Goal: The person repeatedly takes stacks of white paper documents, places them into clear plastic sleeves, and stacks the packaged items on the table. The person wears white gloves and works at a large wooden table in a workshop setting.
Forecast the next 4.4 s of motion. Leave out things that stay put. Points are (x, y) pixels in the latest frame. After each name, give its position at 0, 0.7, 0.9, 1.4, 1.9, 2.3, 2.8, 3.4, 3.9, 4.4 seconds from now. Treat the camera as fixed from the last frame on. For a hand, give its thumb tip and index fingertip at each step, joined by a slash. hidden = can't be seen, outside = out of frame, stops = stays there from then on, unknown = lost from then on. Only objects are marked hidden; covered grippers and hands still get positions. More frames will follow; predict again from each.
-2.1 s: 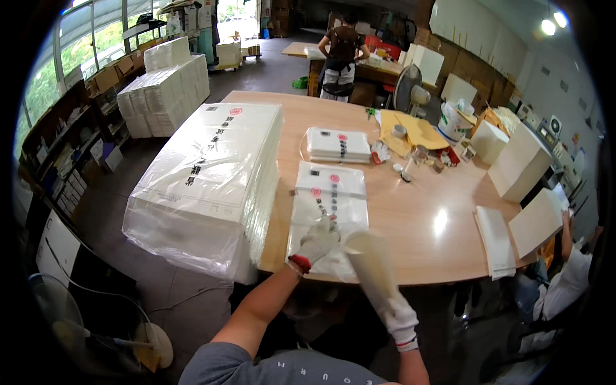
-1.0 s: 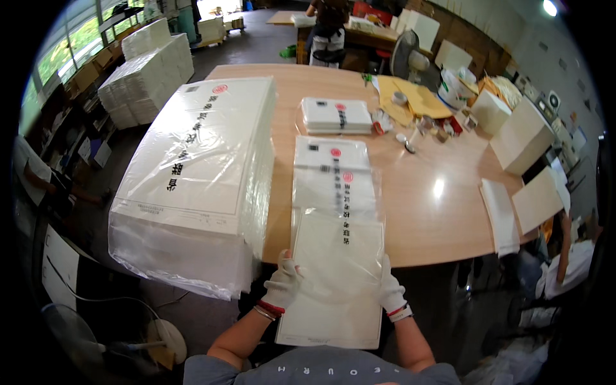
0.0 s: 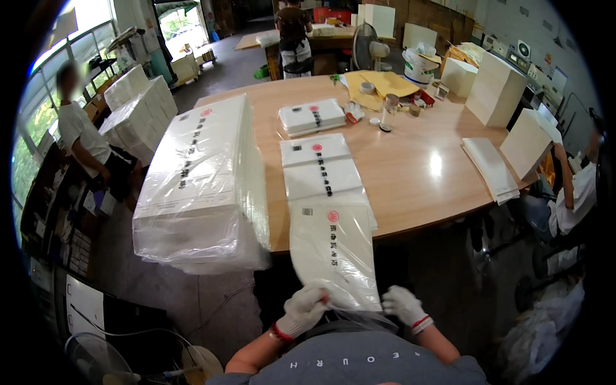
clear printed plastic sleeve: (334, 252) (194, 155) (205, 146) (197, 138) stops
white paper document: (334, 252) (193, 152) (205, 144) (198, 138) stops
stack of white paper sheets: (490, 168) (490, 168) (490, 168) (490, 168) (490, 168) (490, 168) (488, 168) (473, 172) (433, 186) (425, 182)
left hand: (320, 304)/(322, 303) (136, 228)/(137, 228) (179, 269)/(185, 270) (350, 276)/(351, 271) (401, 233)/(412, 220) (400, 237)/(412, 220) (404, 234)/(411, 221) (408, 228)/(413, 220) (403, 247)/(410, 234) (344, 273)/(348, 266)
right hand: (390, 296)/(382, 291) (233, 236)/(224, 236) (282, 253)/(273, 253) (443, 258)/(440, 260) (482, 234)/(478, 235) (495, 228)/(489, 230) (506, 203)/(499, 207) (486, 211)/(485, 211) (431, 236)/(429, 232) (422, 227)/(419, 227)

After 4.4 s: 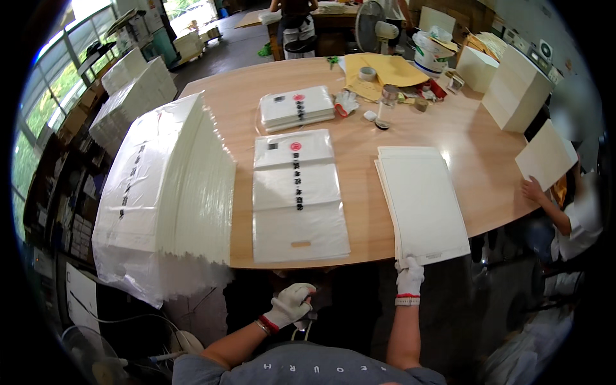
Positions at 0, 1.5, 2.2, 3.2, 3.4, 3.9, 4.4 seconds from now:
clear printed plastic sleeve: (299, 195) (294, 194) (287, 208) (292, 218) (292, 218) (284, 219) (307, 195)
white paper document: hidden hidden hidden (374, 268) (377, 256) (377, 262) (319, 258)
left hand: (307, 300)/(312, 292) (294, 215)/(296, 209) (297, 238)/(295, 210) (341, 300)/(341, 282) (351, 320)/(350, 289) (303, 215)/(311, 202) (324, 253)/(327, 242)
right hand: (409, 256)/(406, 254) (315, 233)/(319, 231) (308, 268)/(308, 256) (405, 283)/(397, 280) (361, 289)/(363, 277) (368, 316)/(375, 304) (342, 252)/(367, 230)

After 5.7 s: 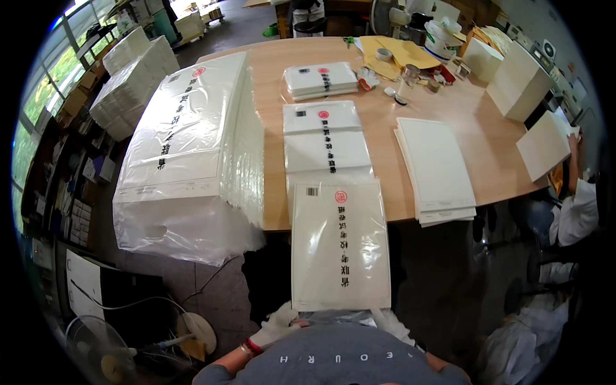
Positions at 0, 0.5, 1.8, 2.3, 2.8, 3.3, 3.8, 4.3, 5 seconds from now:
clear printed plastic sleeve: (340, 247) (347, 229) (180, 120) stops
white paper document: (340, 247) (347, 228) (180, 118) stops
clear printed plastic sleeve: (327, 154) (327, 154) (330, 160) (329, 158) (331, 161) (333, 169) (332, 174) stops
white paper document: hidden hidden hidden hidden hidden (441, 166) (413, 206) (398, 200) (371, 231)
left hand: (302, 315)/(304, 309) (332, 290)/(333, 287) (341, 199)/(336, 196) (321, 172)/(323, 173) (345, 160)/(342, 147) (330, 201)/(325, 180) (384, 234)/(389, 231) (377, 270)/(372, 236) (381, 222)/(383, 210)
right hand: (370, 316)/(369, 298) (386, 276)/(384, 267) (349, 266)/(344, 262) (347, 198)/(348, 199) (330, 186)/(328, 184) (420, 207)/(434, 188) (399, 249)/(396, 241) (383, 238)/(389, 232) (380, 248)/(382, 237)

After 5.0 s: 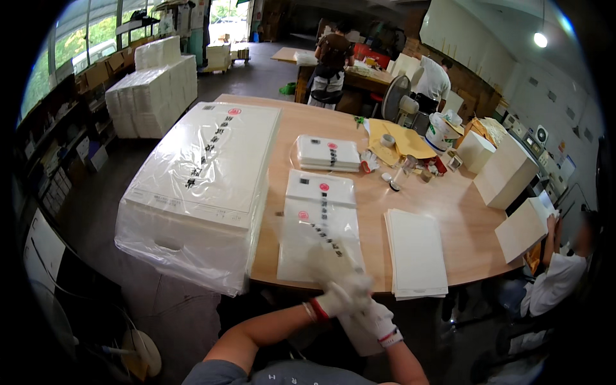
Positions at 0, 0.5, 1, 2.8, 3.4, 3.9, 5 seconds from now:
clear printed plastic sleeve: (322, 245) (316, 238) (326, 253) (205, 155) stops
white paper document: (348, 298) (319, 290) (316, 303) (206, 153) stops
clear printed plastic sleeve: hidden (324, 216) (324, 216) (324, 216) (324, 227) (324, 229) (331, 244)
left hand: (362, 290)/(364, 280) (303, 273)/(308, 263) (278, 287)/(277, 280) (125, 237)/(128, 232) (324, 261)/(318, 259) (300, 226)/(301, 227) (341, 291)/(346, 280)
right hand: (356, 314)/(359, 305) (349, 261)/(355, 251) (347, 303)/(362, 281) (238, 267)/(226, 261) (333, 321)/(328, 318) (335, 277)/(344, 268) (398, 289)/(405, 280)

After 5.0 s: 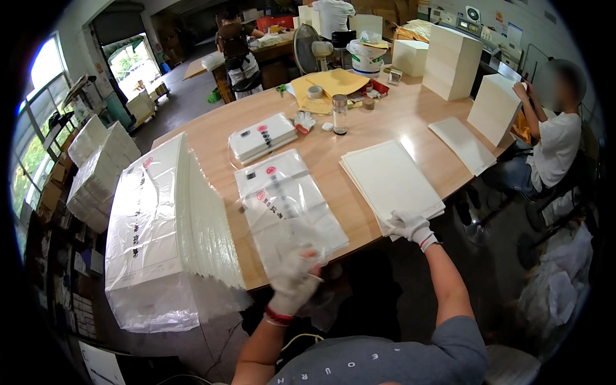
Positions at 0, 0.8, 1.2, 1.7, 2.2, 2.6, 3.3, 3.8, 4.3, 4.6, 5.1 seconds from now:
clear printed plastic sleeve: (287, 226) (293, 224) (281, 222) (301, 215) (291, 210) (304, 238) (307, 276) (233, 238) (148, 217) (141, 217) (141, 217)
white paper document: (393, 183) (367, 233) (371, 237) (337, 245) (312, 258) (310, 276) (299, 276) (228, 239) (147, 215) (140, 215) (140, 215)
clear printed plastic sleeve: hidden hidden hidden hidden hidden hidden (254, 251) (254, 251) (254, 251) (254, 251) (256, 195)
left hand: (318, 266)/(316, 254) (365, 288)/(351, 261) (305, 247)/(288, 225) (362, 243)/(363, 230) (282, 241)/(282, 231) (283, 286)/(278, 282) (286, 344)/(288, 341) (230, 355)/(238, 348) (153, 319)/(152, 313) (294, 290)/(291, 285) (300, 230)/(297, 234)
right hand: (391, 228)/(394, 216) (365, 256)/(361, 253) (375, 265)/(378, 252) (364, 259)/(363, 251) (329, 223)/(334, 210) (355, 273)/(354, 250) (386, 330)/(378, 318) (308, 282)/(299, 284) (228, 292)/(219, 289) (317, 300)/(312, 299) (318, 256)/(314, 257)

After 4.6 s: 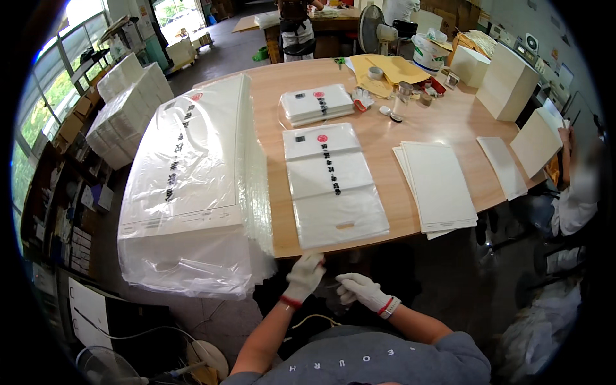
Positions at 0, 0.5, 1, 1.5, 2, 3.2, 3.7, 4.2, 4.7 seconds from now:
clear printed plastic sleeve: (333, 183) (333, 177) (332, 177) (341, 194) (346, 200) (328, 199) (348, 190) (333, 184) (342, 239)
white paper document: hidden hidden hidden hidden (443, 185) (423, 228) (380, 226) (346, 239) (346, 263)
left hand: (322, 266)/(320, 260) (344, 206)/(338, 209) (338, 190)/(339, 188) (343, 221)/(343, 196) (386, 265)/(391, 255) (358, 199)/(356, 193) (403, 226)/(408, 210) (316, 219)/(315, 208) (311, 296)/(305, 286)
right hand: (345, 281)/(339, 280) (356, 236)/(350, 237) (364, 221)/(372, 211) (361, 249)/(357, 242) (427, 218)/(431, 212) (422, 256)/(423, 244) (398, 249)/(400, 230) (373, 205)/(379, 196) (387, 288)/(395, 265)

